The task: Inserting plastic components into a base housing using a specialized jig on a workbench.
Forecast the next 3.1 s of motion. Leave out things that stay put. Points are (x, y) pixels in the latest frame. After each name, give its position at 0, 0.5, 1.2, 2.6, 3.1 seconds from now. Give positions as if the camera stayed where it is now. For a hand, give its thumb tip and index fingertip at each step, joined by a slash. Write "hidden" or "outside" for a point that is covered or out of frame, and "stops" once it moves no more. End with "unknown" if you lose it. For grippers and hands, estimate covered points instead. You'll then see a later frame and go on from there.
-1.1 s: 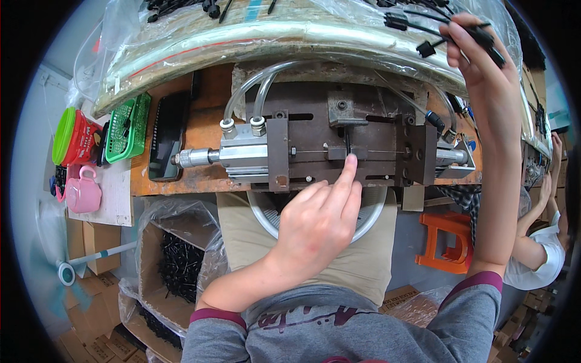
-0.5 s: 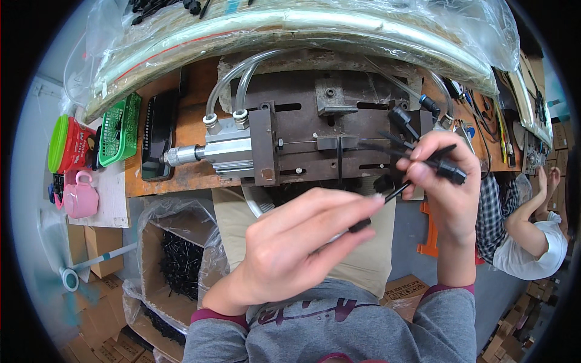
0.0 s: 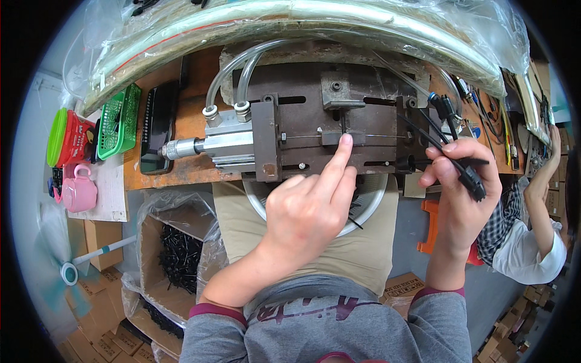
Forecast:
bunch of black plastic stems: (451, 154) (392, 175) (429, 167) (467, 161) (430, 177)
black plastic stem with cap: (345, 129) (345, 152) hidden hidden hidden
left hand: (341, 192)/(343, 177) (373, 228)/(381, 197) (347, 202)/(356, 177) (347, 214)/(348, 194) (343, 191)/(344, 175)
right hand: (431, 164)/(444, 146) (384, 203)/(386, 175) (423, 175)/(424, 157) (468, 163)/(453, 141) (419, 200)/(431, 157)

